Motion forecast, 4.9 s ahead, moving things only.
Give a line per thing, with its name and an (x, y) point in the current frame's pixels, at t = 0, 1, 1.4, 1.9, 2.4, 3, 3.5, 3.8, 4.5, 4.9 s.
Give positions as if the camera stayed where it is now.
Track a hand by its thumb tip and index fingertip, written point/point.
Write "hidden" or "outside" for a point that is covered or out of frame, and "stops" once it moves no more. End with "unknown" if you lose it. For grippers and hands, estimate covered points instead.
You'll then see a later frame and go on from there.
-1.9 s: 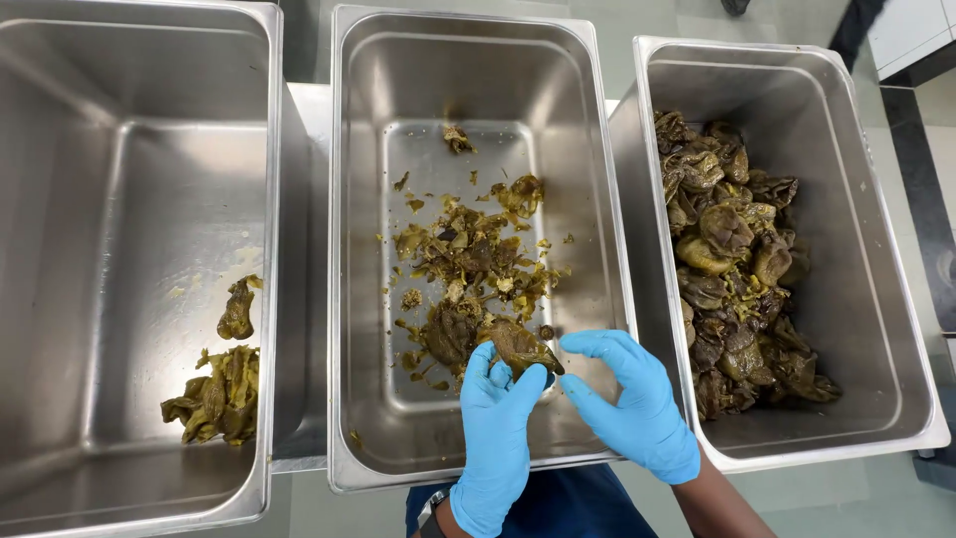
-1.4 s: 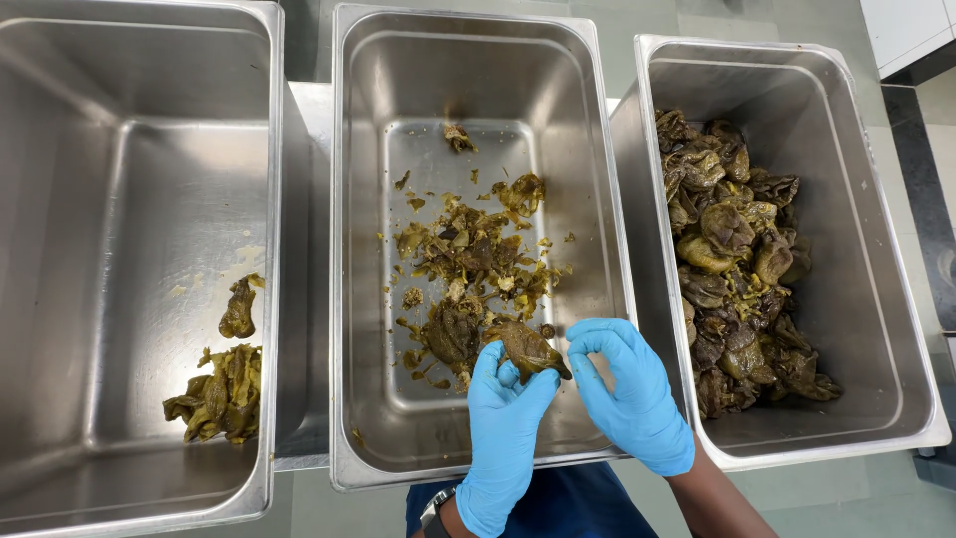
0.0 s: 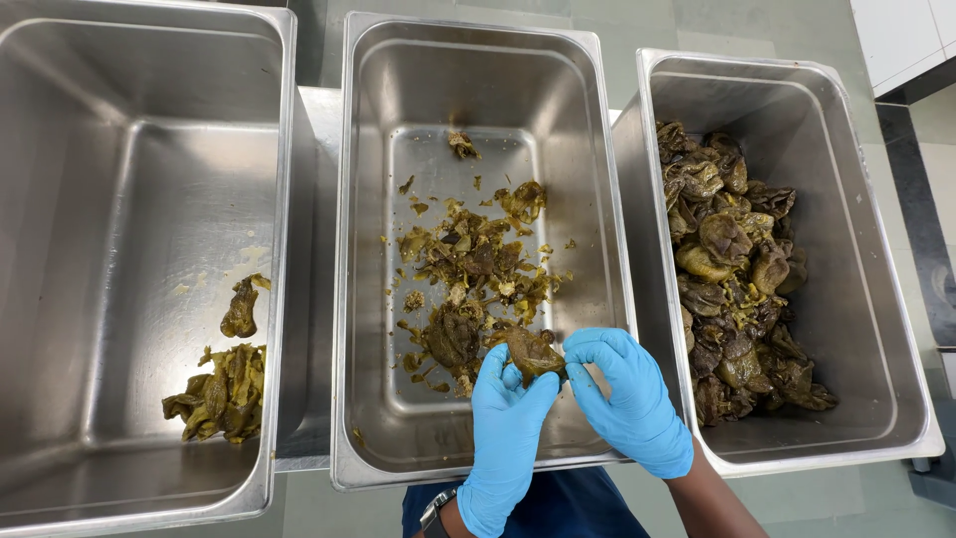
roasted green pepper: (535, 353) (534, 355) (538, 357) (540, 356) (545, 351) (529, 359) (533, 363) (535, 364) (542, 368) (548, 372)
left hand: (549, 377)/(535, 345) (544, 378)/(522, 343) (549, 380)/(530, 343) (547, 381)/(530, 338) (547, 388)/(522, 341) (535, 407)/(528, 332) (543, 389)/(541, 342) (543, 390)/(543, 343) (549, 387)/(559, 360) (552, 391)/(564, 368)
right hand: (573, 370)/(569, 350) (569, 375)/(568, 344) (579, 363)/(574, 348) (577, 384)/(572, 351) (578, 372)/(571, 359) (562, 404)/(570, 364) (566, 383)/(566, 369) (571, 370)/(571, 355) (563, 373)/(561, 356) (565, 359)/(558, 337)

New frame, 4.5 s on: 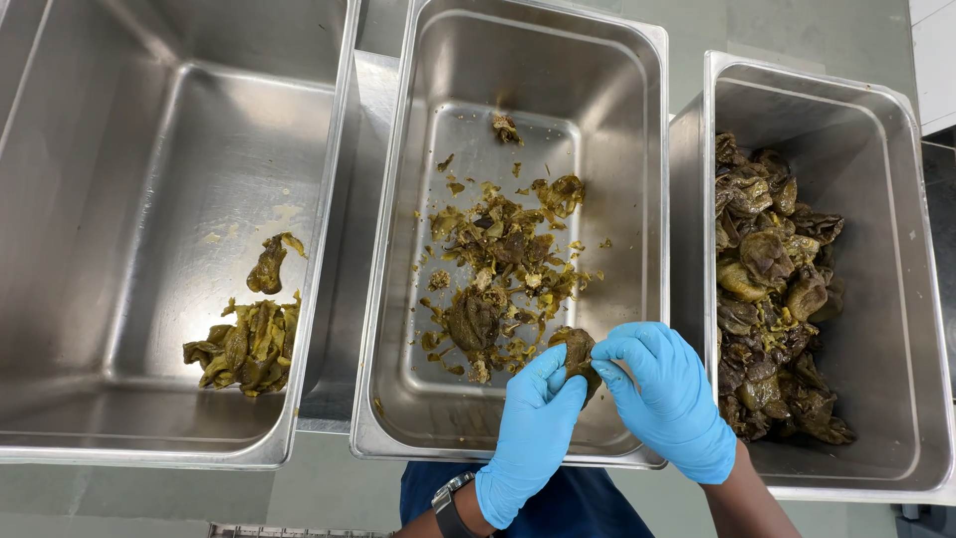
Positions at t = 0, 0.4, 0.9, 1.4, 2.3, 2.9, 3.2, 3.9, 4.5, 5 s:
roasted green pepper: (578, 360) (585, 365) (588, 380) (589, 367) (591, 368) (593, 372) stops
left hand: (583, 380)/(596, 355) (586, 384)/(601, 364) (591, 391)/(605, 378) (583, 393)/(597, 370) (586, 390)/(599, 360) (586, 384)/(598, 362) (584, 387)/(593, 363) (591, 384)/(603, 367) stops
right hand: (598, 368)/(601, 352) (604, 354)/(604, 331) (600, 388)/(580, 368) (618, 356)/(608, 333) (616, 371)/(606, 318) (618, 348)/(618, 332) (636, 346)/(621, 318) (614, 357)/(610, 348) (616, 362)/(611, 355) (613, 365)/(603, 353)

